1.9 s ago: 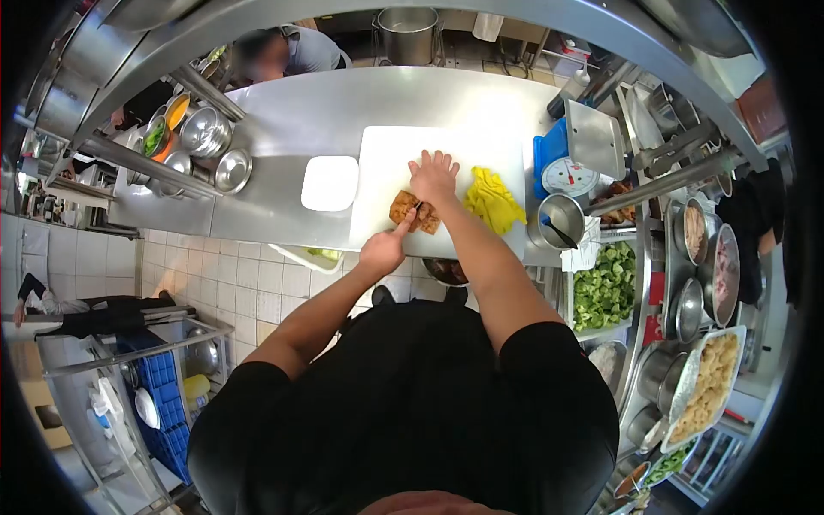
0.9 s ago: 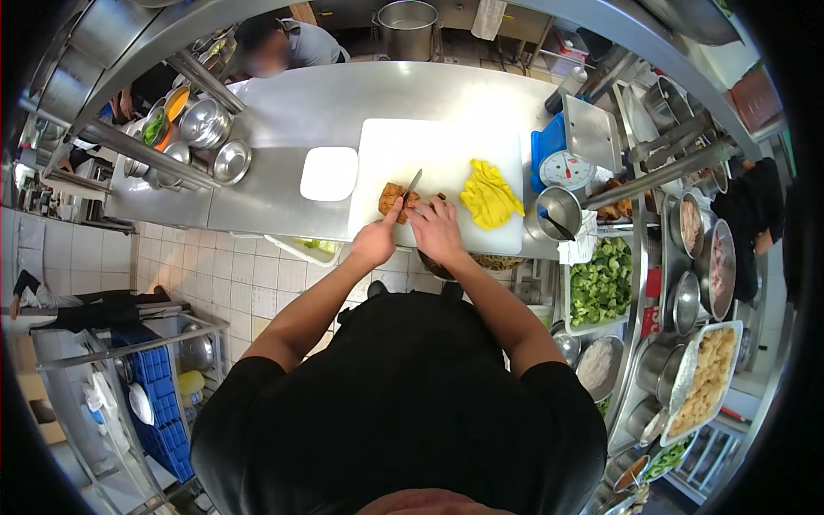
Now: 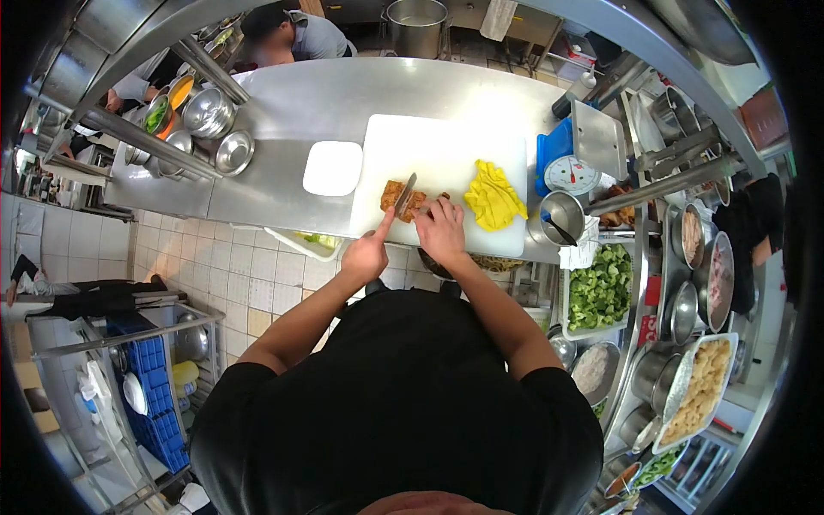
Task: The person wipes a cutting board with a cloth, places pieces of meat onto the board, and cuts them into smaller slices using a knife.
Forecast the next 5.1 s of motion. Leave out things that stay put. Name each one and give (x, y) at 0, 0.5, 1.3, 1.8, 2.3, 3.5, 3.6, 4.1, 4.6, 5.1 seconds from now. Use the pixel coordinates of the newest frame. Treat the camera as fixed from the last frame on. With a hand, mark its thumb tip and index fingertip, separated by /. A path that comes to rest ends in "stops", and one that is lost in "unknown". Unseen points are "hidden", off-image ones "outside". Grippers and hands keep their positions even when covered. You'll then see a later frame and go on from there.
steel cleaver knife: (404, 194) (401, 200) (404, 198) (421, 166) (367, 172) (384, 191) (388, 189) (389, 193) (385, 192) (384, 187)
roasted meat strip: (413, 206) (414, 206) (416, 208) (427, 182) (423, 174) stops
roasted meat strip: (442, 198) (440, 200) (432, 208) (438, 181) (436, 175) stops
left hand: (377, 246)/(389, 206) (376, 253)/(388, 212) (384, 252)/(388, 210) (408, 214)/(409, 172) (359, 218)/(353, 179) (361, 245)/(369, 200) (366, 238)/(374, 195) (365, 235)/(378, 195) (365, 241)/(373, 197) (363, 244)/(368, 197)
right hand: (419, 223)/(416, 212) (419, 225)/(417, 214) (422, 227)/(452, 178) (432, 195)/(452, 149) (407, 208)/(413, 186) (390, 212)/(397, 189) (391, 213)/(397, 189) (391, 213)/(394, 189) (391, 211)/(395, 187) (397, 198)/(407, 172)

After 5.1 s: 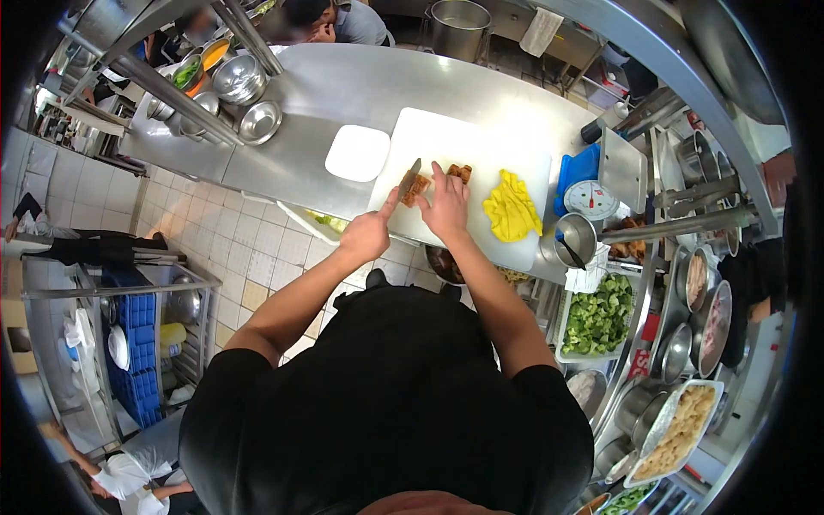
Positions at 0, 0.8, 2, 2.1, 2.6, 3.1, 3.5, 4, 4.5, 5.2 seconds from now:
steel cleaver knife: (408, 180) (385, 171) (411, 169) (415, 168) (417, 177) (422, 162) (418, 178) (418, 167) (417, 161) (414, 182)
left hand: (379, 233)/(391, 187) (370, 216)/(369, 177) (384, 218)/(394, 178) (384, 218)/(397, 177) (381, 223)/(398, 183) (386, 214)/(400, 172) (384, 227)/(402, 187) (383, 214)/(400, 173) (388, 210)/(397, 172) (382, 226)/(398, 187)
right hand: (419, 193)/(433, 169) (559, 178)/(560, 174) (437, 205)/(425, 191) (435, 206)/(424, 191) (433, 206)/(423, 191) (436, 210)/(424, 192) (434, 217)/(423, 200) (466, 206)/(472, 202) (504, 215)/(513, 210) (502, 206)/(510, 202)

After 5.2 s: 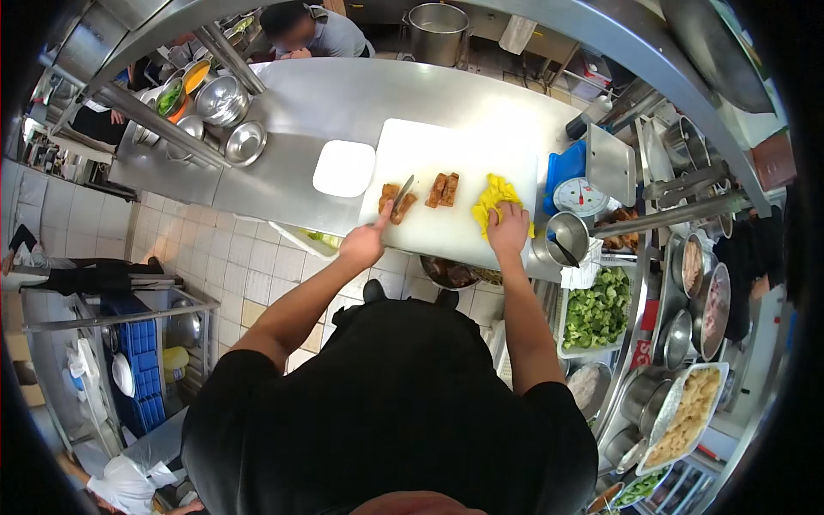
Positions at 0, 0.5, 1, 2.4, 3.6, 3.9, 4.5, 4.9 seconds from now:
steel cleaver knife: (402, 194) (407, 185) (415, 227) (421, 232) (417, 190) stops
roasted meat strip: (449, 189) (449, 189) (449, 189) (460, 191) (437, 220) (442, 225) stops
left hand: (374, 241)/(387, 200) (378, 227)/(393, 187) (390, 267)/(397, 233) (396, 266)/(406, 233) (395, 235)/(404, 193) stops
right hand: (492, 211)/(499, 205) (492, 212)/(499, 207) (452, 207)/(466, 160) (466, 198)/(482, 178) (437, 230)/(444, 209) (485, 206)/(496, 194) (499, 214)/(506, 206) (448, 243)/(459, 221)

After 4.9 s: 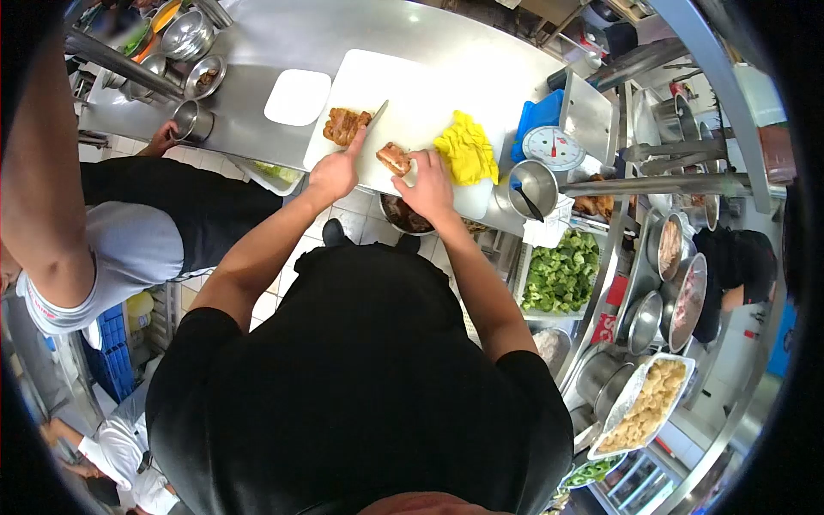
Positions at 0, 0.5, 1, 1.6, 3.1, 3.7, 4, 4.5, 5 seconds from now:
steel cleaver knife: (375, 118) (375, 120) (370, 125) (376, 117) (406, 128) (409, 137) (410, 135) (376, 128) (383, 142)
left hand: (345, 171)/(360, 126) (347, 170)/(361, 125) (344, 178)/(357, 134) (351, 170)/(359, 124) (378, 167)/(394, 128) (383, 192)/(392, 147) (382, 188)/(395, 145) (348, 177)/(361, 131) (349, 186)/(366, 144)
right hand: (398, 178)/(412, 156) (455, 169)/(466, 153) (436, 165)/(454, 150) (397, 176)/(405, 155) (398, 170)/(405, 154) (401, 170)/(407, 158) (402, 171)/(407, 158) (444, 165)/(457, 151) (386, 162)/(390, 149)

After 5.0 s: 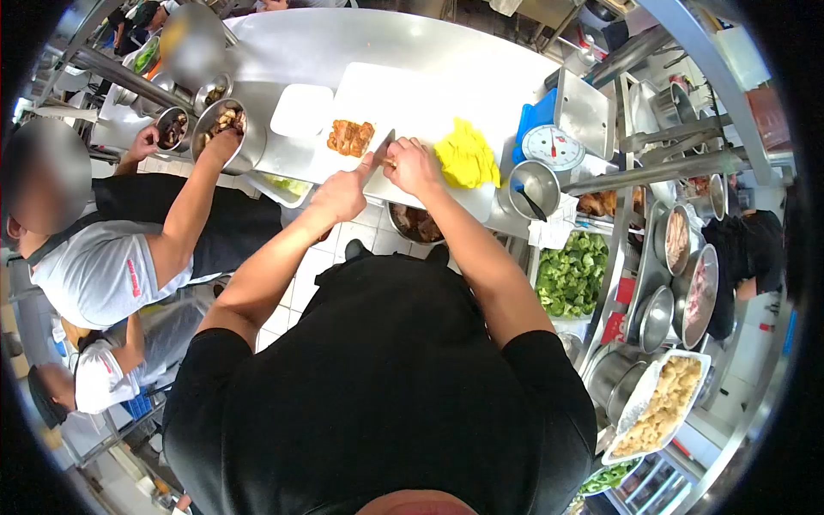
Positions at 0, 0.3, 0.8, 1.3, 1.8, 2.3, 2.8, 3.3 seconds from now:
steel cleaver knife: (382, 149) (393, 138) (379, 136) (350, 142) (329, 146) (328, 118) (334, 125) (353, 150)
roasted meat strip: (363, 139) (363, 139) (363, 139) (363, 139) (363, 139) (369, 139) (371, 137) (386, 160)
roasted meat strip: (390, 161) (391, 160) (392, 161) (390, 149) (418, 125) stops
left hand: (351, 193)/(367, 152) (367, 183)/(380, 144) (359, 181)/(362, 138) (340, 187)/(330, 146) (321, 191)/(309, 151) (323, 164)/(309, 124) (325, 172)/(318, 129) (334, 197)/(338, 156)
right hand: (388, 169)/(391, 156) (390, 166)/(395, 157) (390, 172)/(399, 149) (381, 154)/(383, 140) (446, 150)/(463, 141) (363, 141)/(393, 125) (359, 143)/(381, 136) (384, 165)/(416, 142)

